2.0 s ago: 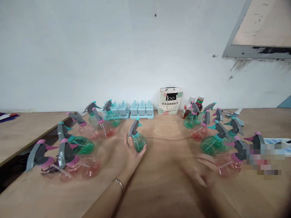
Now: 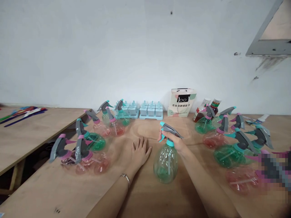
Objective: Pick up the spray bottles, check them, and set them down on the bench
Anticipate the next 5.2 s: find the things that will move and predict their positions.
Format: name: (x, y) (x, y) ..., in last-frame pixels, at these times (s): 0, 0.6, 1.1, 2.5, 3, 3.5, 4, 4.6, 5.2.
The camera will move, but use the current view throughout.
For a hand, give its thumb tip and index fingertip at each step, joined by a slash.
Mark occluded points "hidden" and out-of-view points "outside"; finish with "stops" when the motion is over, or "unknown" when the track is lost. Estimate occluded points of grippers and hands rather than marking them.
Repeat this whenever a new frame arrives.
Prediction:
light green spray bottle: (166, 157) (167, 158) (167, 158) (188, 121) (190, 118) stops
pink spray bottle: (95, 160) (95, 160) (95, 160) (128, 152) (157, 143) (164, 153) (171, 156) (174, 155) (172, 157)
pink spray bottle: (115, 126) (115, 126) (115, 126) (115, 126) (115, 126) (115, 126) (116, 124) (148, 145) (145, 141)
left hand: (149, 148)/(147, 139) (150, 148)/(147, 139) (148, 146)/(148, 139) (139, 155)/(133, 148) (163, 149)/(151, 138) (148, 166)/(143, 144) (124, 127)/(109, 125) (151, 153)/(141, 140) (148, 149)/(139, 137)
right hand: (161, 129)/(159, 133) (163, 131)/(160, 133) (165, 128)/(162, 132) (184, 126)/(194, 122) (156, 144)/(160, 122) (166, 125)/(161, 120) (172, 123)/(167, 125) (173, 124)/(169, 124) (169, 126)/(165, 127)

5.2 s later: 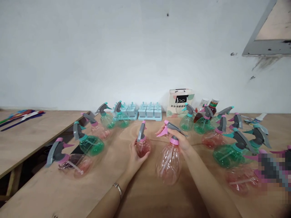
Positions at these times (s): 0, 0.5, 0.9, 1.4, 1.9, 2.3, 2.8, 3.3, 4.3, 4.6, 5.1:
pink spray bottle: (170, 159) (168, 160) (173, 145) (195, 133) stops
pink spray bottle: (143, 144) (143, 144) (142, 144) (143, 144) (147, 141) (161, 147) (168, 152) (171, 158) (167, 155) (170, 155) (168, 158)
green spray bottle: (122, 117) (122, 117) (122, 117) (122, 117) (122, 117) (122, 117) (122, 117) (125, 119) (145, 138) stops
left hand: (147, 151)/(137, 139) (147, 151)/(138, 140) (147, 151)/(138, 140) (148, 151)/(138, 139) (152, 150)/(140, 137) (163, 161)/(154, 142) (130, 125)/(122, 122) (130, 118)/(122, 115) (150, 144)/(141, 133) stops
right hand: (167, 128)/(163, 129) (167, 128)/(162, 129) (170, 123)/(169, 122) (195, 119)/(200, 115) (165, 131)/(170, 122) (154, 135)/(157, 124) (167, 126)/(164, 125) (165, 129)/(163, 131) (168, 124)/(167, 130) (168, 125)/(167, 131) (165, 127)/(164, 133)

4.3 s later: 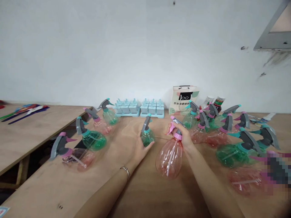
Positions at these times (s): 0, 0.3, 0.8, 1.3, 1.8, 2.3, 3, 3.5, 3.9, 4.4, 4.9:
pink spray bottle: (171, 153) (174, 154) (171, 157) (192, 145) (214, 152) stops
green spray bottle: (147, 134) (147, 134) (147, 135) (147, 135) (147, 135) (147, 135) (154, 145) (162, 151) stops
light pink spray bottle: (76, 157) (76, 157) (76, 157) (76, 157) (76, 157) (76, 157) (76, 157) (76, 157) (75, 158) (135, 143) (143, 139)
left hand: (152, 141)/(143, 130) (152, 141)/(143, 130) (152, 141)/(143, 130) (152, 141)/(142, 129) (152, 141)/(143, 130) (152, 141)/(143, 130) (160, 153)/(151, 139) (109, 155)/(75, 149) (83, 150)/(64, 153) (141, 139)/(135, 139) (148, 141)/(142, 134)
right hand: (172, 121)/(170, 127) (171, 123)/(170, 128) (168, 124)/(167, 130) (184, 125)/(186, 129) (211, 133)/(213, 137) (214, 142)/(239, 139) (149, 131)/(154, 121) (162, 127)/(159, 123) (165, 123)/(160, 121) (164, 124)/(160, 123) (165, 123)/(163, 124)

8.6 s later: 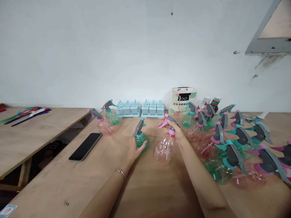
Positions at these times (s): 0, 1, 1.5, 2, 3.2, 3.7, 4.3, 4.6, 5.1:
light pink spray bottle: (166, 145) (163, 148) (163, 145) (173, 130) (175, 114) stops
dark green spray bottle: (141, 139) (142, 139) (142, 139) (142, 139) (147, 138) (156, 144) (161, 146) (163, 149) (162, 149)
light pink spray bottle: (105, 125) (105, 125) (105, 125) (105, 125) (105, 125) (105, 125) (120, 132) (129, 136) (136, 140)
left hand: (145, 141)/(139, 133) (145, 140)/(138, 131) (145, 140)/(139, 131) (144, 141)/(138, 131) (152, 145)/(144, 134) (124, 133)/(116, 128) unknown
right hand: (167, 119)/(162, 120) (168, 118)/(166, 124) (167, 119)/(164, 124) (169, 122)/(177, 115) (141, 139)/(147, 123) (156, 123)/(153, 120) (160, 122)/(157, 122) stops

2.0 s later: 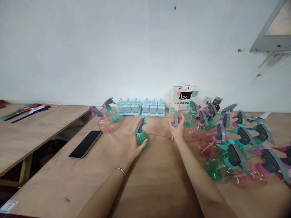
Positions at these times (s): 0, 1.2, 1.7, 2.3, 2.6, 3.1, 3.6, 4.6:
light pink spray bottle: (174, 128) (176, 112) stops
dark green spray bottle: (142, 137) (147, 137) (157, 143) (163, 144) (165, 146) (163, 146) (162, 146) (180, 128)
light pink spray bottle: (105, 122) (105, 122) (105, 122) (120, 130) (130, 135) (137, 139) stops
left hand: (145, 139)/(139, 129) (152, 143)/(145, 132) (125, 132)/(116, 126) unknown
right hand: (170, 120)/(178, 113) (142, 137)/(148, 121) (157, 121)/(154, 118) (161, 121)/(159, 121) (162, 120)/(158, 121) (162, 119)/(159, 121) (161, 120)/(157, 121) (179, 115)/(182, 111)

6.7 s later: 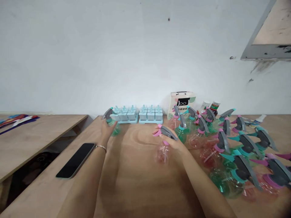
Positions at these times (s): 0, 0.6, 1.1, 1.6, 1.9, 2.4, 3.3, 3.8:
light pink spray bottle: (164, 150) (164, 156) (165, 157) (165, 156) (163, 155) (173, 155) (190, 152) (190, 152)
light green spray bottle: (112, 124) (139, 157) (140, 158) (140, 158) (140, 158) (139, 159) (140, 158) (141, 164)
left hand: (116, 122)/(111, 121) (144, 155)/(138, 148) (144, 155)/(138, 148) (144, 155)/(139, 148) (145, 155)/(139, 148) (145, 155)/(138, 146) (146, 156)/(137, 148) (143, 152)/(138, 134)
right hand: (158, 135)/(154, 128) (161, 130)/(157, 129) (160, 131)/(158, 128) (161, 128)/(157, 128) (160, 130)/(158, 128) (169, 133)/(170, 130) (181, 157)/(200, 152) (167, 164)/(171, 174)

